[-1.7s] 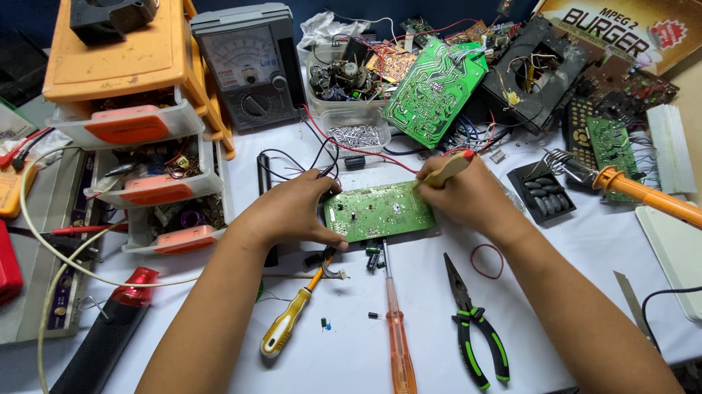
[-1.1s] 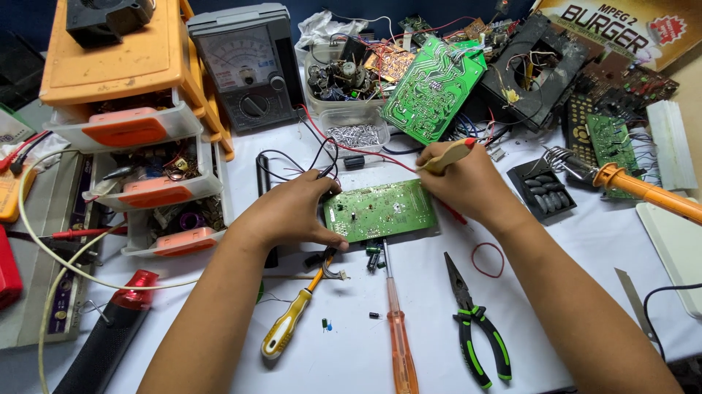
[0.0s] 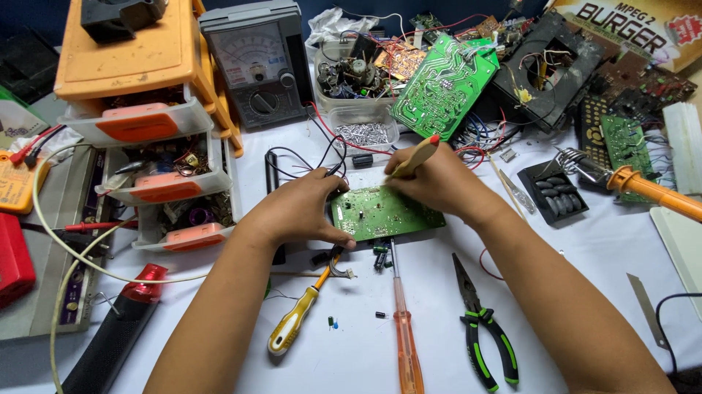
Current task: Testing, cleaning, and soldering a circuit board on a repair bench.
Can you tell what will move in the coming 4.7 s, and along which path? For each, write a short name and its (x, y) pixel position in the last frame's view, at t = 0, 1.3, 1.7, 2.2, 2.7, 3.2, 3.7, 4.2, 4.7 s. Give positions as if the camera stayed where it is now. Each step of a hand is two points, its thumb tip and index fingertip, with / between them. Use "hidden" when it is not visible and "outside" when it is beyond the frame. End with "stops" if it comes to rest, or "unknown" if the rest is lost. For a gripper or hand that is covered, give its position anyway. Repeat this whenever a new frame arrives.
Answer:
wooden brush with red tip: (412, 162) (451, 174) (464, 192) (533, 241) (521, 289) (525, 293) stops
orange soldering iron: (645, 188) (645, 188) (645, 188) (645, 188) (645, 188) (645, 188) (659, 195) (697, 202) outside
left hand: (354, 247)/(343, 189) (353, 248)/(344, 189) (353, 247)/(344, 190) (363, 217)/(344, 190) (346, 187)/(343, 185) (345, 195)/(342, 193) (344, 194)/(341, 192) (350, 205)/(344, 192) (356, 204)/(350, 185)
right hand: (391, 188)/(384, 174) (425, 192)/(421, 181) (427, 221)/(421, 208) (503, 255)/(511, 229) (521, 282)/(530, 249) (660, 234)/(671, 227) (656, 191)/(662, 182) outside (679, 183)/outside

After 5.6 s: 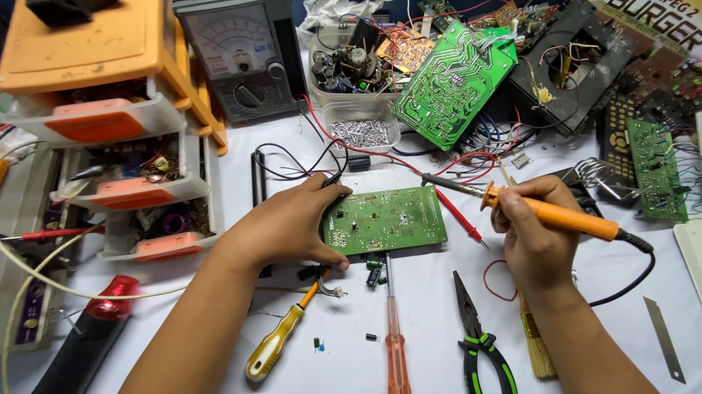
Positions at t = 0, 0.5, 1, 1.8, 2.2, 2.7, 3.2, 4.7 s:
orange soldering iron: (532, 209) (528, 213) (533, 215) (549, 216) (554, 220) stops
black and yellow desoldering pump: (259, 189) (259, 189) (259, 189) (259, 189) (260, 196) (260, 216) (189, 162) (259, 209)
black multimeter probe: (332, 178) (332, 178) (310, 147) (330, 192) stops
left hand: (345, 274)/(347, 197) (344, 272)/(346, 196) (305, 172)/(318, 157) (262, 160)/(266, 142) (250, 226)/(265, 212) (245, 200)/(281, 204) (211, 181)/(214, 167) (202, 199)/(202, 139)
right hand: (510, 193)/(514, 197) (508, 201)/(513, 203) (513, 197)/(517, 201) (526, 191)/(531, 197) (527, 194)/(529, 202) stops

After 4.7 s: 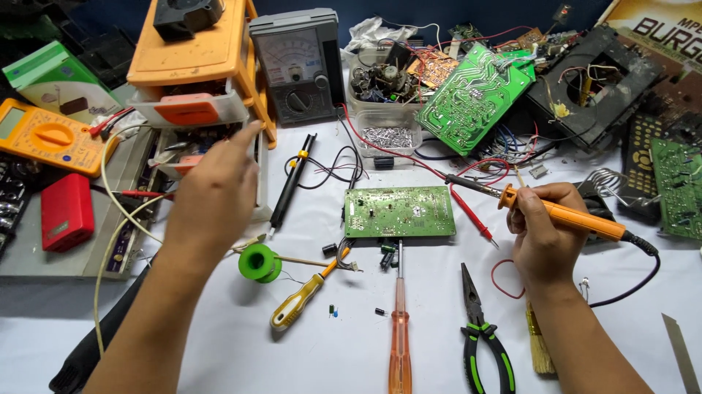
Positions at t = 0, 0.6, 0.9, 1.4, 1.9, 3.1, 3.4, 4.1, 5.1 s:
orange soldering iron: (545, 209) (553, 205) (614, 200) (632, 201) (611, 203) (560, 207) (539, 181) (516, 203) (515, 215)
green solder spool: (260, 264) (260, 264) (260, 264) (260, 264) hidden (245, 255) (252, 261) (238, 258) (238, 258)
left hand: (251, 170)/(257, 123) (255, 219)/(298, 183) (342, 270)/(389, 258) (417, 331)/(372, 320) (328, 238)/(333, 219) (251, 260)/(250, 248) (260, 272)/(255, 254) (390, 234)/(381, 183) (389, 235)/(381, 189)
right hand: (527, 191)/(530, 202) (536, 188)/(541, 196) (600, 183)/(608, 192) (618, 182)/(624, 193) (594, 185)/(602, 193) (541, 189)/(547, 196) (518, 165)/(524, 170) (496, 187)/(502, 197) (496, 202)/(505, 207)

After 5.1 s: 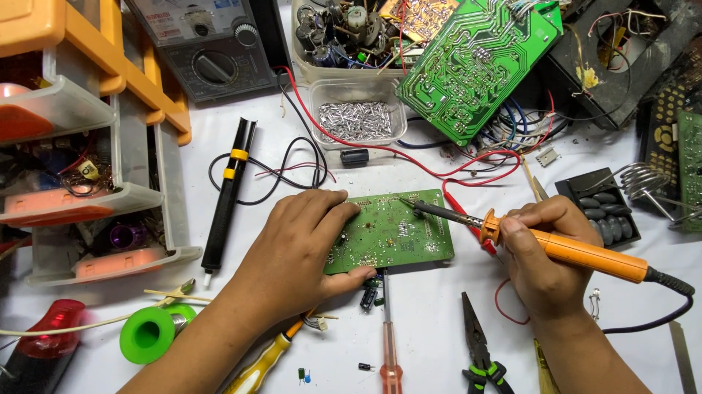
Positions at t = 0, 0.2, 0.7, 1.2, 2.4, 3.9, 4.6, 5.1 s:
orange soldering iron: (537, 241) (534, 240) (527, 253) (524, 255) (518, 262) (522, 253) (523, 252) (518, 258)
right hand: (511, 222)/(522, 227) (509, 221)/(519, 227) (495, 232)/(509, 242) (495, 233)/(509, 243) (489, 238)/(503, 250) (497, 226)/(509, 247) (497, 226)/(508, 245) (494, 230)/(507, 250)

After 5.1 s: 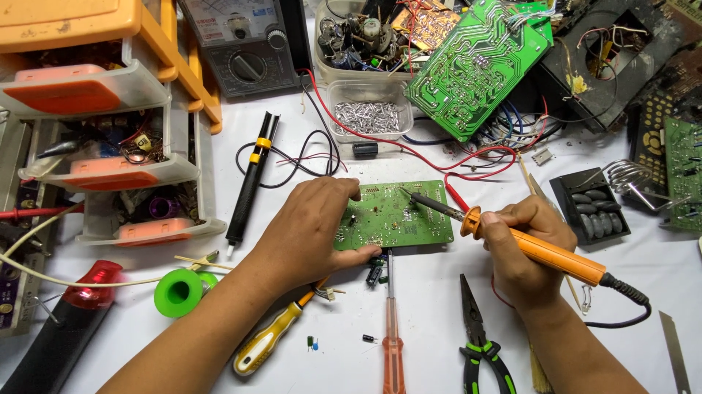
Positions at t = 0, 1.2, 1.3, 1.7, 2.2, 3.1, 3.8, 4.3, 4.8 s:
orange soldering iron: (512, 239) (506, 244) (506, 245) (508, 240) (503, 246) (504, 246) (499, 253) (501, 248) (503, 246)
left hand: (377, 250)/(360, 193) (377, 249)/(358, 197) (377, 249)/(358, 198) (376, 250)/(359, 195) (376, 250)/(358, 194) (379, 250)/(353, 206) stops
right hand: (490, 214)/(502, 232) (484, 221)/(497, 235) (483, 220)/(496, 237) (486, 215)/(499, 233) (479, 223)/(491, 238) (481, 222)/(495, 238) (476, 230)/(490, 242) (477, 225)/(492, 237) (475, 223)/(498, 246)

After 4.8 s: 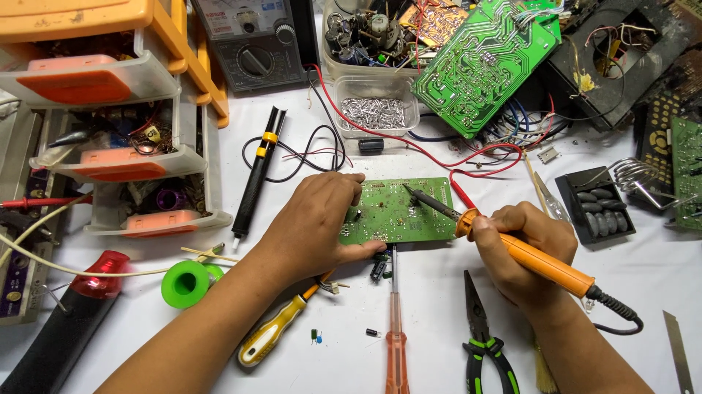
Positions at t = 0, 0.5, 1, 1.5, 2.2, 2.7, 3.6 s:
orange soldering iron: (507, 243) (508, 239) (498, 255) (497, 254) (508, 244) (502, 247) (501, 245)
right hand: (479, 220)/(502, 243) (483, 219)/(496, 233) (466, 224)/(482, 243) (471, 224)/(486, 244) (486, 215)/(497, 236) stops

